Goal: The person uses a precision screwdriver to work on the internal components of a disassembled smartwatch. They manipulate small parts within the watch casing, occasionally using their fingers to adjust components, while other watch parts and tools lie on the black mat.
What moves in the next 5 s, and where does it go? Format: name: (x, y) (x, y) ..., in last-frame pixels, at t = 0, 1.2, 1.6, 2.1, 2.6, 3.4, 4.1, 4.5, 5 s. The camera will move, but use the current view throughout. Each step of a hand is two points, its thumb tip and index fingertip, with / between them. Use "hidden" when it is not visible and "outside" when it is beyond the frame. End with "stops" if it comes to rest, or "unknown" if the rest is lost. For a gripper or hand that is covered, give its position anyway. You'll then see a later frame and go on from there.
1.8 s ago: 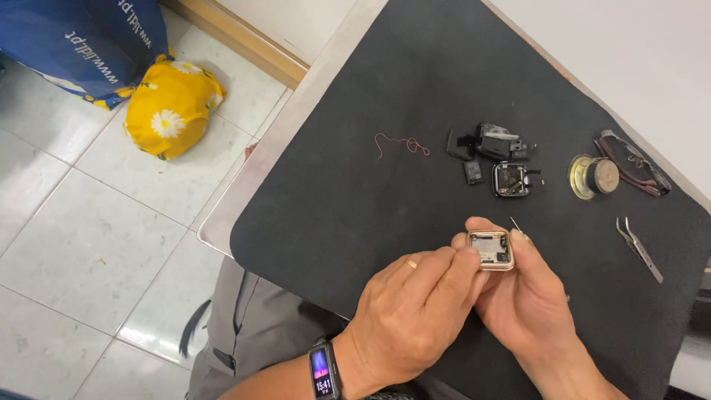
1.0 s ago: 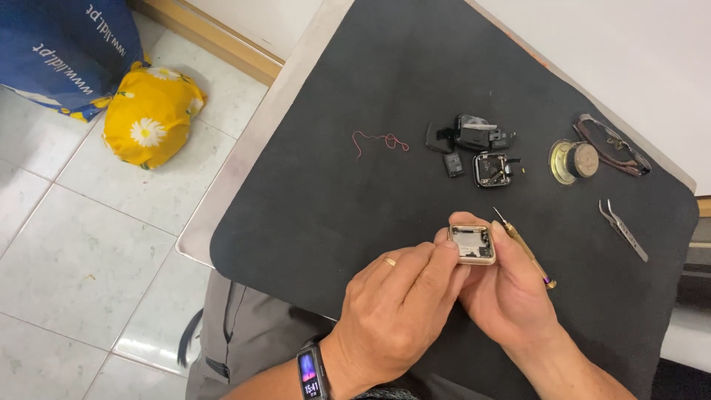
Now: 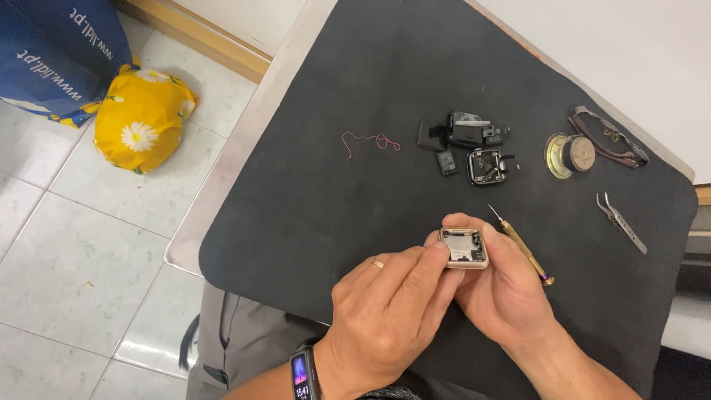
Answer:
left hand: (456, 260)/(441, 246) (456, 259)/(443, 248) (459, 261)/(445, 244) (460, 260)/(445, 249) (459, 264)/(444, 246) (457, 262)/(439, 249) (455, 262)/(439, 248) (453, 259)/(436, 252) (469, 266)/(456, 243)
right hand: (486, 229)/(448, 220) (487, 231)/(450, 224) (488, 230)/(451, 223) (487, 230)/(448, 225) (484, 228)/(446, 225) (484, 228)/(445, 228) (483, 229)/(447, 227) (478, 232)/(440, 227) (486, 248)/(475, 219)

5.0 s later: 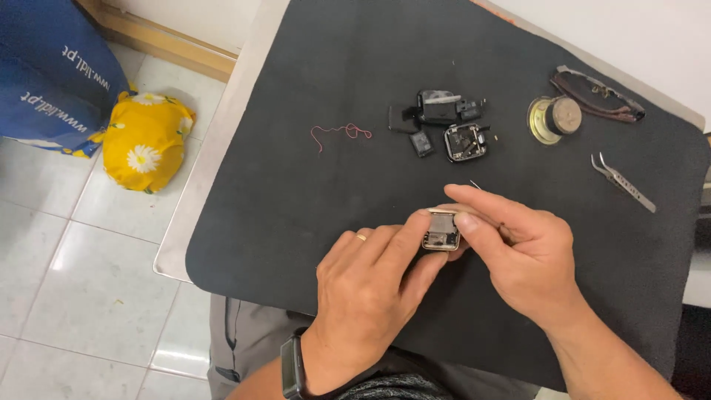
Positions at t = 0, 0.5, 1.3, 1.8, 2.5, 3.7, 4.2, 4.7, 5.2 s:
gold smartwatch casing: (441, 230) (446, 238) (447, 243) (437, 235) (437, 230) (432, 233) (432, 235) (439, 236) (426, 256)
left hand: (443, 239)/(425, 217) (447, 243)/(430, 211) (450, 247)/(430, 224) (425, 252)/(430, 235) (415, 249)/(414, 230) (405, 248)/(410, 232) (400, 245)/(406, 224) (408, 247)/(414, 238) (405, 251)/(413, 242)
right hand: (464, 220)/(450, 192) (467, 229)/(458, 199) (469, 235)/(460, 217) (462, 225)/(444, 210) (469, 231)/(452, 210) (461, 232)/(454, 213) (460, 240)/(461, 213) (465, 227)/(470, 216) (445, 243)/(449, 231)

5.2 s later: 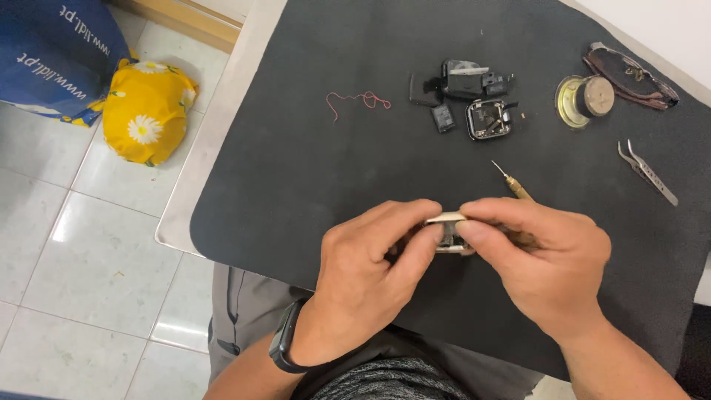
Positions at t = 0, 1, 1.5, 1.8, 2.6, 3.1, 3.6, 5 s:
left hand: (430, 227)/(439, 217) (441, 243)/(450, 198) (458, 239)/(452, 203) (462, 238)/(448, 206) (463, 239)/(447, 209) (468, 239)/(445, 210) (467, 239)/(449, 208) (461, 257)/(449, 215)
right hand: (467, 222)/(473, 209) (485, 207)/(479, 191) (481, 207)/(472, 188) (483, 206)/(469, 188) (483, 212)/(459, 193) (481, 211)/(456, 194) (482, 210)/(457, 193) (545, 217)/(534, 194)

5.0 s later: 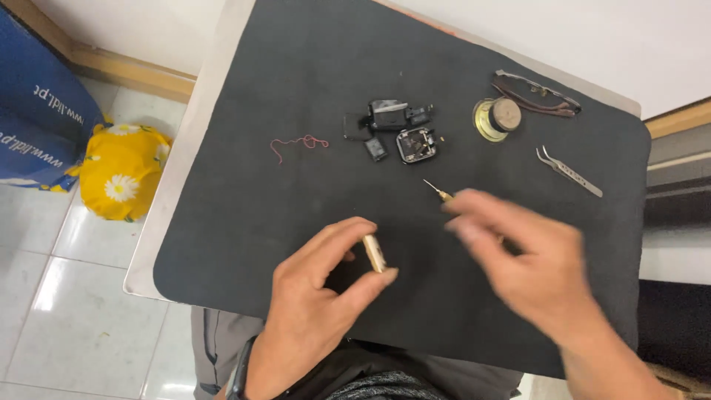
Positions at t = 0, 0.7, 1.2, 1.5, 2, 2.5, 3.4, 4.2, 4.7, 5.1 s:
gold smartwatch casing: (374, 253) (395, 234) (478, 188) (469, 192) (468, 194) (468, 198) (433, 252) (400, 267) stops
gold precision screwdriver: (448, 198) (515, 207) (560, 191) (618, 134) (588, 129) (583, 126) (585, 175) (476, 267) (471, 271) (470, 271)
left hand: (391, 271)/(376, 235) (403, 257)/(400, 218) (473, 213)/(486, 180) (465, 215)/(476, 186) (466, 218)/(472, 190) (465, 221)/(474, 193) (438, 268)/(436, 235) (401, 279)/(403, 250) stops
right hand: (464, 225)/(452, 207) (542, 221)/(534, 221) (548, 206)/(560, 174) (614, 142)/(654, 140) (592, 127)/(617, 128) (583, 125)/(614, 122) (602, 163)/(613, 162) (487, 261)/(509, 257) (483, 263)/(502, 261) (479, 263)/(499, 259)

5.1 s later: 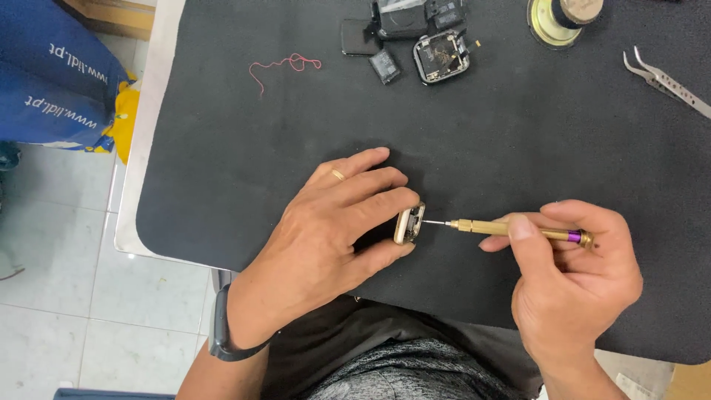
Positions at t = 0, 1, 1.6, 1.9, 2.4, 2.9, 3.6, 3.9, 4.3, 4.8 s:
gold smartwatch casing: (409, 223) (411, 221) (410, 221) (410, 220) (411, 220) (409, 219) (404, 207) (397, 199) (397, 199) hidden
gold precision screwdriver: (507, 229) (505, 230) (502, 249) (485, 255) (465, 254) (468, 250) (530, 228) (530, 231) stops
left hand: (414, 241)/(415, 206) (416, 241)/(414, 199) (417, 241)/(414, 199) (417, 239)/(412, 198) (418, 240)/(413, 198) (418, 240)/(412, 197) (440, 220)/(430, 211) (454, 203)/(446, 216) (452, 206)/(447, 210) (450, 208)/(447, 207)
right hand: (521, 219)/(550, 213) (515, 217)/(543, 214) (505, 243)/(536, 244) (492, 260)/(505, 265) (482, 283)/(507, 282) (487, 272)/(519, 268) (546, 231)/(586, 212) (547, 233)/(581, 209) (547, 235)/(581, 209) (550, 238)/(586, 212)

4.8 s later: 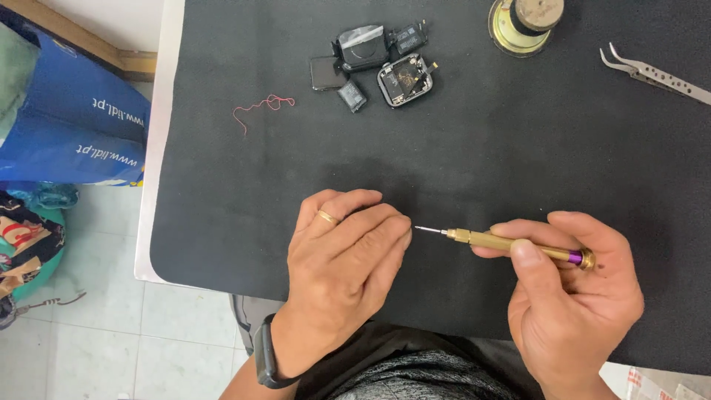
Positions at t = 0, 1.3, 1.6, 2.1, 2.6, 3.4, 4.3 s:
left hand: (407, 225)/(404, 224) (417, 248)/(416, 244) (417, 252)/(418, 248) (420, 251)/(420, 244) (420, 250)/(421, 246) (422, 249)/(423, 245) (426, 252)/(423, 234)
right hand: (525, 245)/(556, 217) (533, 245)/(556, 210) (533, 243)/(558, 211) (539, 245)/(564, 209) (538, 245)/(559, 211) (536, 245)/(560, 210) (538, 238)/(554, 204)

